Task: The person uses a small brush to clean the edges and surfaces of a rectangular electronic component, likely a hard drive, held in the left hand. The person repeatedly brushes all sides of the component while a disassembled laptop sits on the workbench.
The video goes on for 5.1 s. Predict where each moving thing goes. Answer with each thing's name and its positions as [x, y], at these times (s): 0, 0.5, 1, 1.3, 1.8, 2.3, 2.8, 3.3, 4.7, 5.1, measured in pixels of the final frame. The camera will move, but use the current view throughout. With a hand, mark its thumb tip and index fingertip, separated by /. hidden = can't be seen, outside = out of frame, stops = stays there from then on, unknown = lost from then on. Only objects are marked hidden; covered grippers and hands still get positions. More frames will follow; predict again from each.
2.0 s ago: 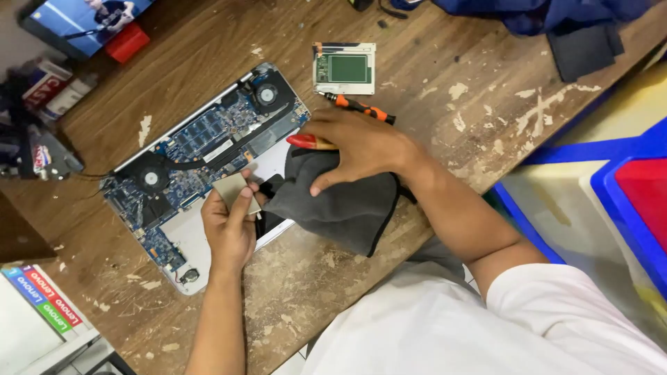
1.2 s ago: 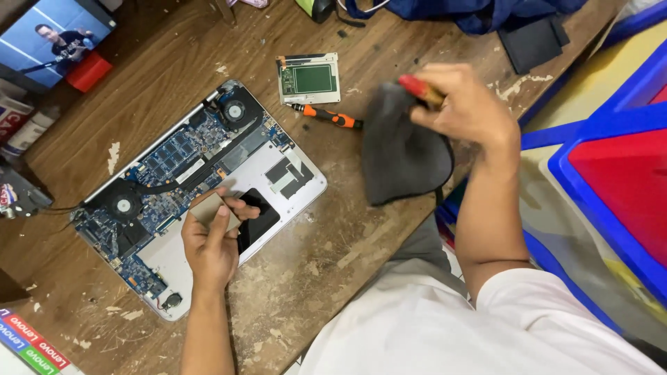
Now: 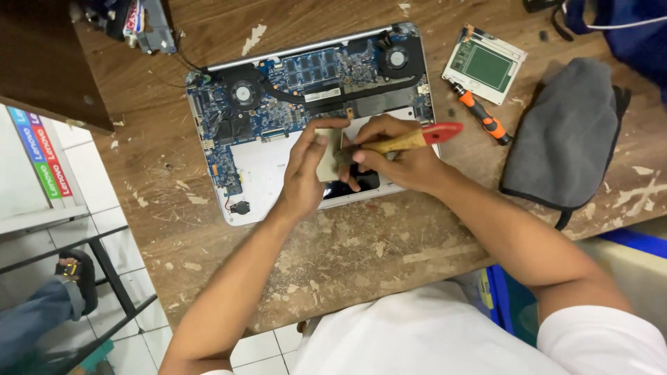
small wooden brush with red tip: [401, 142] [404, 194] [390, 185] [385, 152] [411, 145] [394, 175] [378, 174] [381, 178] [366, 186] [371, 184]
thin rectangular metallic component: [329, 154] [328, 148] [321, 134] [317, 110] [328, 187] [335, 191] [335, 193] stops
left hand: [320, 140]/[345, 125] [313, 131]/[343, 121] [305, 116]/[331, 106] [301, 92]/[325, 79] [319, 179]/[334, 158] [337, 206]/[336, 184] [340, 208]/[335, 182] stops
right hand: [355, 155]/[357, 143] [347, 200]/[347, 197] [335, 183]/[337, 177] [332, 146]/[338, 146] [365, 158]/[362, 160] [352, 172]/[353, 173] [343, 174]/[351, 175] [342, 177]/[350, 179] [340, 186]/[348, 187] [341, 180]/[335, 177]

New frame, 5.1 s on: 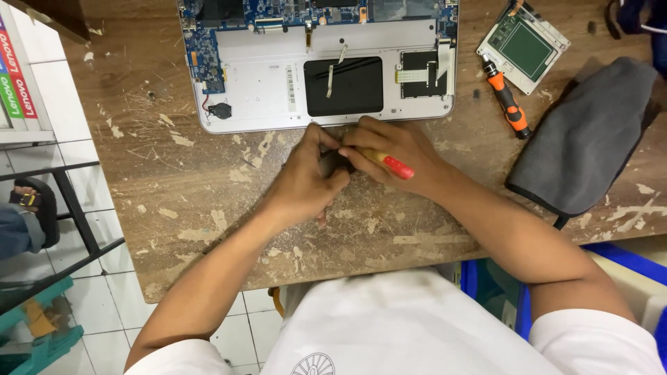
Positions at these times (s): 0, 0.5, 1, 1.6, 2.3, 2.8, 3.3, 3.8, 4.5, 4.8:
small wooden brush with red tip: [377, 158] [366, 157] [363, 158] [375, 159] [360, 145] [362, 153] [366, 150] [361, 150] [404, 128] [408, 130]
thin rectangular metallic component: [330, 164] [329, 163] [329, 164] [331, 160] [330, 159] [328, 159] [328, 159] [331, 159] [346, 163] [348, 164]
left hand: [343, 177]/[338, 156] [343, 177]/[339, 156] [342, 173]/[336, 154] [340, 172]/[336, 152] [343, 168]/[336, 151] [341, 169]/[338, 150] [341, 168]/[336, 150] [339, 167]/[337, 150] [325, 166]/[348, 136] [340, 173]/[348, 135]
right hand: [345, 150]/[339, 145] [340, 155]/[349, 159] [340, 155]/[349, 163] [342, 157]/[339, 156] [346, 160]/[364, 158] [343, 157]/[352, 154] [338, 156]/[348, 153] [347, 156]/[357, 156] [363, 132]/[356, 131] [363, 135]/[358, 135]

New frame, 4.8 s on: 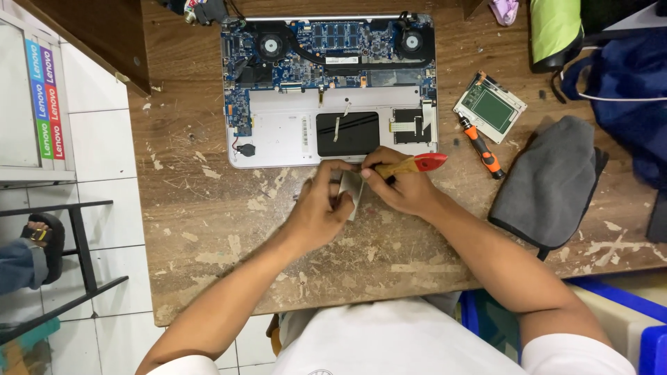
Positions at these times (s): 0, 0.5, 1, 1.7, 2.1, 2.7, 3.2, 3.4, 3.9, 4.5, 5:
small wooden brush with red tip: [401, 168] [380, 174] [381, 172] [375, 151] [378, 158] [382, 173] [381, 181] [382, 182] [403, 172] [399, 172] [395, 191]
left hand: [345, 201]/[351, 171] [360, 206]/[351, 170] [365, 214]/[350, 161] [366, 222]/[361, 152] [357, 224]/[360, 160] [351, 223]/[351, 174] [354, 223]/[354, 172] [352, 222]/[353, 173] [353, 222]/[355, 172] [352, 216]/[356, 167] [352, 215]/[354, 166]
right hand: [364, 171]/[360, 171] [352, 182]/[353, 172] [353, 184]/[353, 174] [353, 173]/[363, 171] [350, 168]/[368, 168] [352, 195]/[370, 180] [350, 218]/[367, 197] [352, 203]/[368, 186] [375, 170]/[383, 170] [372, 175]/[383, 178] [364, 196]/[383, 201]

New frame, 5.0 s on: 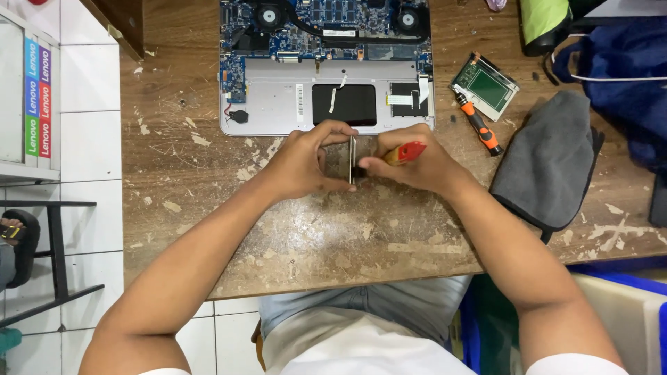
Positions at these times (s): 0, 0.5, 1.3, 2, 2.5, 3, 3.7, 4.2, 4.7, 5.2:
small wooden brush with red tip: [393, 157] [389, 163] [390, 158] [392, 158] [392, 150] [411, 143] [392, 154] stops
thin rectangular metallic component: [352, 160] [353, 159] [352, 162] [353, 167] [353, 165] [346, 150] stops
left hand: [347, 187]/[351, 134] [349, 188]/[351, 134] [349, 193]/[352, 138] [348, 195]/[353, 142] [347, 198]/[351, 142] [345, 177]/[344, 132] stops
right hand: [361, 162]/[381, 169] [359, 160]/[383, 170] [360, 150]/[383, 164] [360, 155]/[384, 169] [364, 139]/[388, 154] [381, 130]/[403, 157] [358, 155]/[381, 161] [359, 149]/[380, 156] [360, 148]/[380, 157] [359, 154]/[377, 167]

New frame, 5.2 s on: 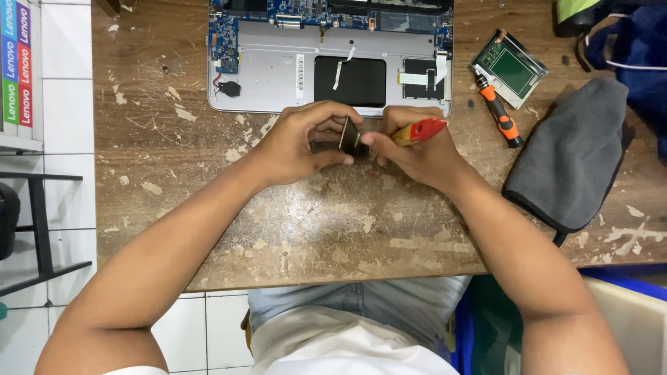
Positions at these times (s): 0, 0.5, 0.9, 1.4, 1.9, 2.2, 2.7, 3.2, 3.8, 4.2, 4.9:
small wooden brush with red tip: [402, 136] [401, 142] [402, 134] [406, 133] [408, 130] [410, 121] [409, 125] [412, 130] [409, 138] [408, 148] [418, 112]
thin rectangular metallic component: [349, 138] [350, 138] [350, 138] [350, 137] [350, 138] [351, 137] [348, 139] [359, 152] [367, 153] [349, 148] [349, 151]
left hand: [349, 161]/[361, 121] [349, 164]/[361, 125] [349, 164]/[360, 126] [349, 162]/[360, 124] [349, 162]/[361, 123] [350, 160]/[362, 120] [349, 153]/[360, 122] [351, 156]/[361, 134] [356, 188]/[362, 137] [352, 181]/[361, 125] [356, 190]/[366, 129]
right hand: [364, 139]/[384, 155] [358, 147]/[385, 162] [365, 134]/[387, 154] [366, 134]/[391, 153] [369, 123]/[393, 143] [367, 117]/[380, 118] [360, 123]/[369, 123] [363, 123]/[367, 125] [361, 128]/[367, 127] [356, 133]/[366, 129] [367, 121]/[394, 100]

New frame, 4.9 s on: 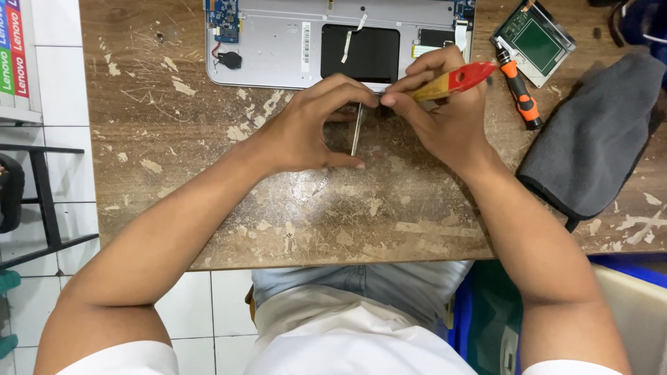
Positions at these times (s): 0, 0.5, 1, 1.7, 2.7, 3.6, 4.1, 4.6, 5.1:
small wooden brush with red tip: [435, 89] [418, 109] [416, 107] [415, 110] [427, 101] [417, 104] [413, 125] [404, 132] [406, 123]
left hand: [364, 171]/[377, 106] [363, 172]/[376, 103] [364, 168]/[374, 86] [357, 165]/[372, 98] [348, 162]/[363, 96] [344, 164]/[360, 100] [342, 163]/[359, 101] [348, 163]/[361, 103] [348, 166]/[362, 104]
right hand: [379, 97]/[409, 75] [374, 114]/[388, 100] [372, 117]/[386, 104] [372, 132]/[385, 117] [378, 105]/[392, 98] [371, 110]/[384, 106] [365, 142]/[380, 139] [366, 159]/[373, 148] [365, 146]/[372, 137]

